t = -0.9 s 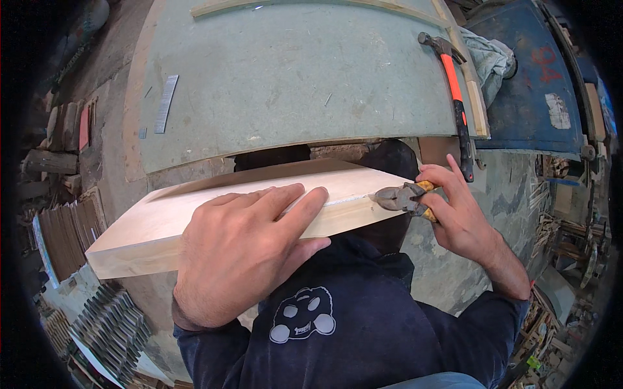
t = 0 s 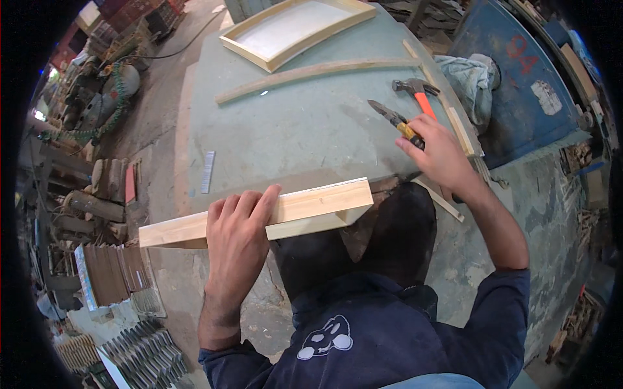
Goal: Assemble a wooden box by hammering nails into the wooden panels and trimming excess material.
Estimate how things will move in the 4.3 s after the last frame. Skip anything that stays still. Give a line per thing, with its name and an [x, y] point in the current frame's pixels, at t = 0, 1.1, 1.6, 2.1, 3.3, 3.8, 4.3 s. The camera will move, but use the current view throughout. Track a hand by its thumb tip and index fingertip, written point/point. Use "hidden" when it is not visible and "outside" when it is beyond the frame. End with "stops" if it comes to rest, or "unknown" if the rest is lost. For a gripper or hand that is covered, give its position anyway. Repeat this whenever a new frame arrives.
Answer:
shallow wooden tray with white base: [261, 214] [245, 143] [247, 149] [210, 171] [189, 186] [189, 174] [185, 187]
claw hammer with orange and black handle: [428, 112] [451, 163] [404, 203] [407, 198] [358, 217] [339, 220] [337, 204]
left hand: [256, 217]/[271, 186] [297, 156]/[308, 157] [306, 250]/[296, 220] [222, 247]/[203, 242] [217, 252]/[189, 235] [196, 263]/[161, 251] [214, 255]/[182, 238]
right hand: [400, 143]/[409, 133] [443, 165]/[442, 150] [398, 215]/[398, 190] [399, 215]/[398, 180] [369, 218]/[341, 197] [355, 223]/[326, 202] [361, 204]/[330, 176]

